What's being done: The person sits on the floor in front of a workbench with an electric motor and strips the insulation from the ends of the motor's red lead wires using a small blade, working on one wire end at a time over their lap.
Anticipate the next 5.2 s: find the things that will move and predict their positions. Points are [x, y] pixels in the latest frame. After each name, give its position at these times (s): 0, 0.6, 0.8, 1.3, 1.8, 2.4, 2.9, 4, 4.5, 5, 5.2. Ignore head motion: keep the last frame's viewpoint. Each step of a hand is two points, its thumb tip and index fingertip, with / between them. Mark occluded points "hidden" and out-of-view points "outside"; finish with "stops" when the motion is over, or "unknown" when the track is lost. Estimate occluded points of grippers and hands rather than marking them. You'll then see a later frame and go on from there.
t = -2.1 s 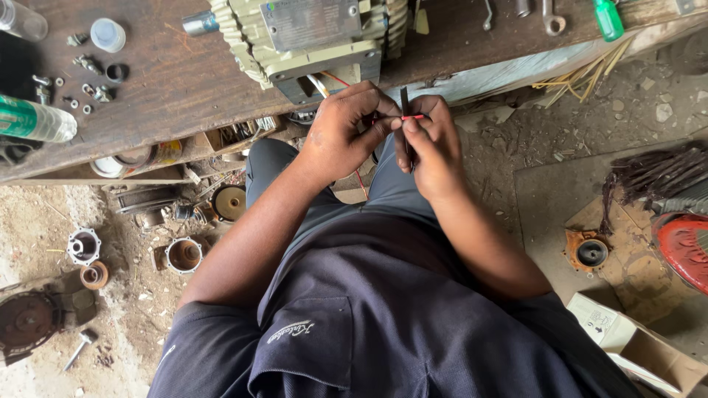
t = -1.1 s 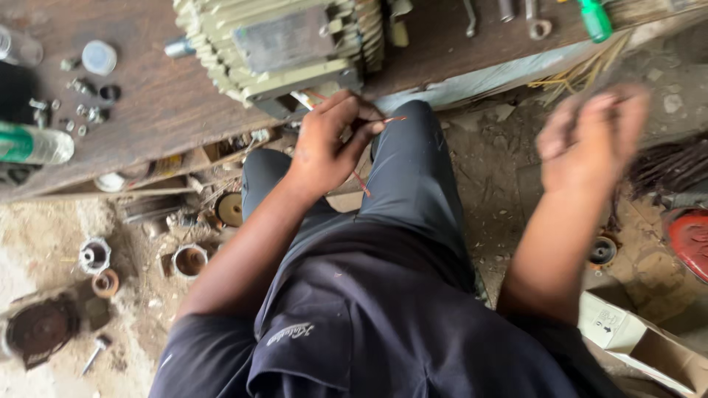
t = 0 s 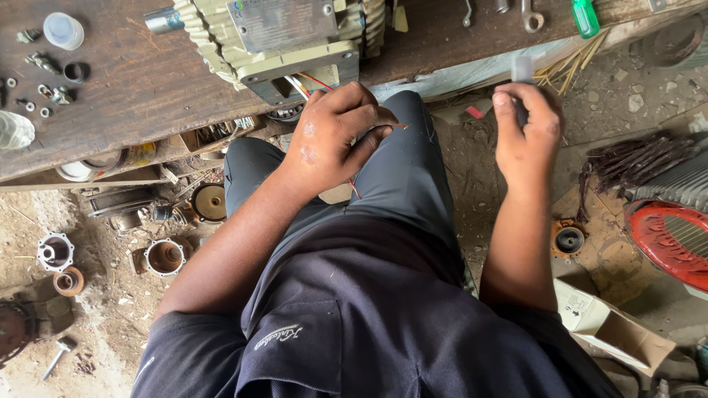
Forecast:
thin dark steel blade: [521, 88] [443, 17] [437, 23] [423, 36] [423, 36] hidden hidden hidden hidden hidden hidden
red motor lead wire: [348, 105] [340, 103] [354, 99] [354, 99] [358, 100] [361, 107] stops
red motor lead wire: hidden hidden [347, 108] [347, 108] [355, 102] [363, 109] [368, 113] stops
left hand: [383, 136]/[391, 125] [409, 173]/[423, 162] [433, 223]/[449, 211] [286, 182]/[276, 170] [379, 117]/[380, 113] [390, 120]/[399, 109] [391, 124]/[399, 115] [395, 127]/[403, 124] [393, 125]/[404, 128] stops
right hand: [499, 98]/[499, 97] [428, 36]/[433, 24] unknown

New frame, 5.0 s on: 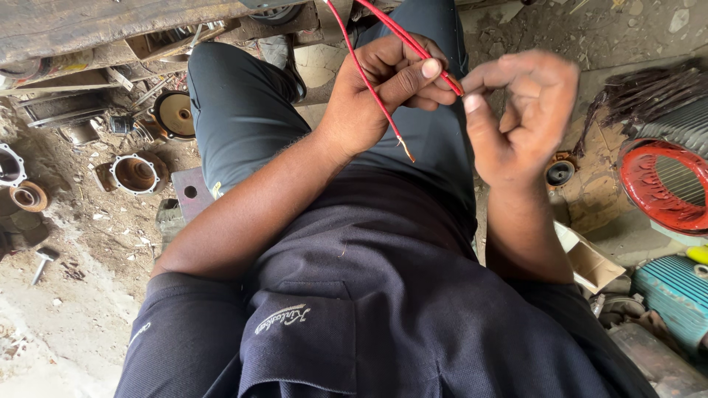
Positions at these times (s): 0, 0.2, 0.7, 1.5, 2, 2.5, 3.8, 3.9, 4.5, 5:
right hand: [473, 92]/[514, 63] [469, 75]/[509, 37] [455, 70]/[472, 18] [459, 71]/[469, 22] [454, 70]/[468, 33] [444, 87]/[474, 43] [467, 88]/[461, 81] [466, 88]/[463, 77] [462, 87]/[453, 76] [460, 99]/[451, 79]

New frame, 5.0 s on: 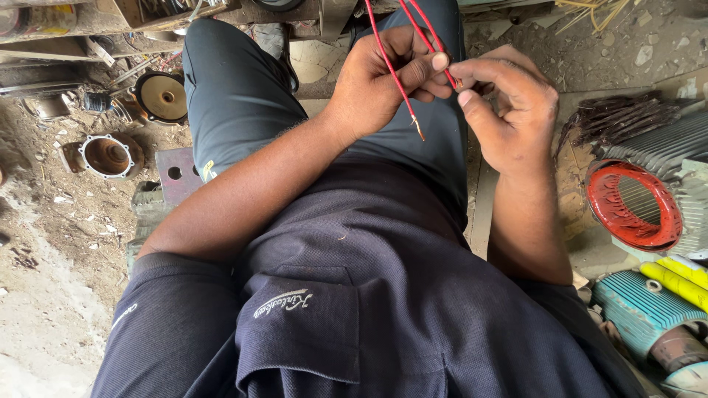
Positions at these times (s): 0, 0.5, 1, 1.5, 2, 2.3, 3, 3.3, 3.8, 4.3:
red motor lead wire: [427, 25] [425, 23] [420, 19] [418, 14] [411, 11] outside [364, 75] [399, 13] [403, 16] outside
red motor lead wire: [420, 34] [418, 32] [415, 29] [414, 26] [411, 24] [421, 29] [405, 11] [440, 38] [453, 45] [450, 45]
left hand: [436, 59]/[438, 65] [435, 61]/[440, 65] [434, 63]/[442, 62] [433, 60]/[440, 62] [432, 63]/[443, 56] [397, 92]/[398, 62] [377, 104]/[391, 80] [453, 64]/[461, 34] [445, 59]/[444, 39] [434, 53]/[444, 42]
right hand: [464, 95]/[459, 74] [463, 88]/[460, 74] [453, 73]/[480, 41] [447, 71]/[476, 42] [449, 67]/[482, 46] [455, 73]/[480, 51] [457, 66]/[485, 50] [461, 57]/[495, 40] [456, 54]/[488, 41] outside

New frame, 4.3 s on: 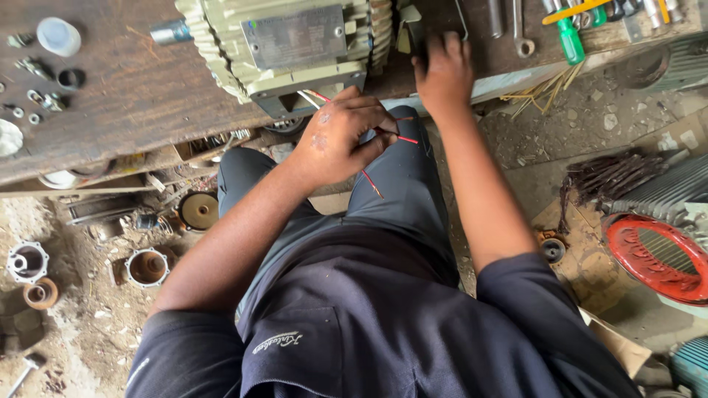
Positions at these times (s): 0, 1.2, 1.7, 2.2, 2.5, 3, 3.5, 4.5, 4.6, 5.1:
thin dark steel blade: [417, 40] [420, 130] [409, 129] [407, 135] [407, 131] [421, 154] [413, 119] [407, 112] [404, 123] [400, 119]
red motor lead wire: [360, 113] [358, 108] [359, 105] [369, 102] [356, 100] [334, 98] [313, 95] [316, 95] hidden hidden
red motor lead wire: [396, 136] [401, 108] [401, 106] [405, 108] [406, 105] [403, 99] [406, 98] [407, 100] [408, 104] [399, 107]
left hand: [387, 142]/[391, 135] [388, 113]/[388, 104] [391, 110]/[391, 105] [388, 110]/[391, 103] [389, 114]/[390, 105] [391, 104]/[387, 100] [395, 106]/[391, 101] [395, 111]/[393, 104] [391, 111]/[390, 103] [386, 118]/[388, 112]
right hand: [414, 49]/[427, 21] [420, 103]/[411, 71] [415, 109]/[418, 84] [416, 112]/[418, 83] [414, 110]/[417, 87] [426, 147]/[440, 116] [415, 120]/[427, 112] [411, 122]/[417, 115] [411, 121]/[416, 117] [401, 129]/[406, 123]

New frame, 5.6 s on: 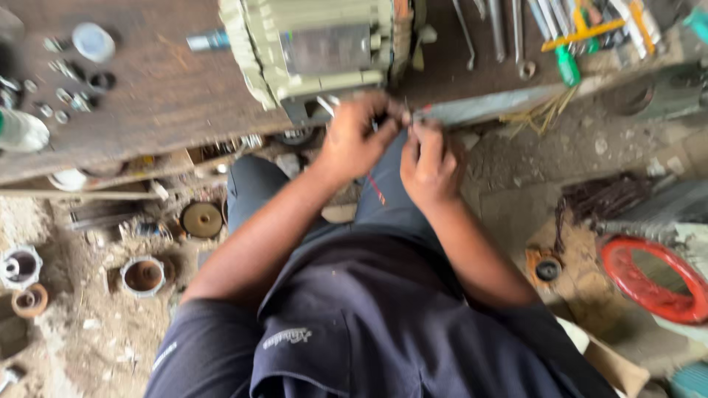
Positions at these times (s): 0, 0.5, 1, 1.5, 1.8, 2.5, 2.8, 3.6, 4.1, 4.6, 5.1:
thin dark steel blade: [416, 124] [427, 137] [414, 138] [417, 152] [421, 142] [437, 152] [433, 115] [404, 140] [397, 163] [404, 145] [409, 131]
red motor lead wire: [415, 112] [406, 108] [411, 111] [417, 115] [420, 122] [417, 128] [414, 128] [411, 142] [409, 154] [408, 146] [414, 113]
left hand: [398, 120]/[401, 114] [396, 113]/[390, 113] [402, 117]/[397, 114] [405, 125]/[402, 119] [408, 130]/[406, 123] [407, 134]/[404, 124] [403, 132]/[400, 121] [405, 138]/[406, 129] [398, 149]/[399, 142] [394, 143]/[397, 137] [404, 112]/[396, 108]
right hand: [415, 130]/[420, 128] [431, 134]/[439, 111] [423, 126]/[417, 108] [425, 131]/[420, 119] [426, 131]/[423, 129] [447, 144]/[448, 125] [442, 118]/[442, 104] [419, 135]/[414, 131] [420, 142]/[405, 151] [420, 135]/[404, 138] [420, 122]/[420, 108]

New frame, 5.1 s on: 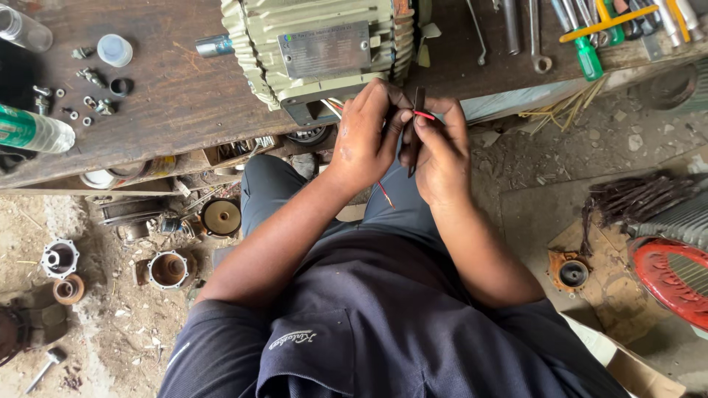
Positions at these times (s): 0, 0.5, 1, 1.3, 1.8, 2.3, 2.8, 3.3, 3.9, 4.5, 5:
thin dark steel blade: [415, 130] [422, 136] [419, 128] [418, 127] [417, 132] [417, 136] [411, 134] [411, 120] [429, 116] [417, 118] [407, 120]
red motor lead wire: [417, 113] [423, 120] [422, 121] [417, 124] [398, 127] [408, 118] [410, 122] [414, 122] [422, 113] [413, 117] [415, 118]
left hand: [407, 112]/[399, 109] [410, 125]/[402, 115] [410, 128]/[394, 129] [405, 129]/[398, 128] [385, 128]/[382, 124] [399, 125]/[396, 116] [400, 124]/[397, 116] [397, 123]/[391, 120] [410, 118]/[392, 121] [396, 121]/[393, 116] [399, 121]/[388, 122]
right hand: [426, 121]/[426, 107] [428, 125]/[431, 108] [428, 122]/[430, 124] [434, 125]/[436, 124] [630, 65]/[613, 84] [425, 124]/[426, 108] [414, 130]/[422, 116] [413, 125]/[420, 123] [450, 107]/[447, 116] [560, 102]/[518, 93] [414, 123]/[423, 118]

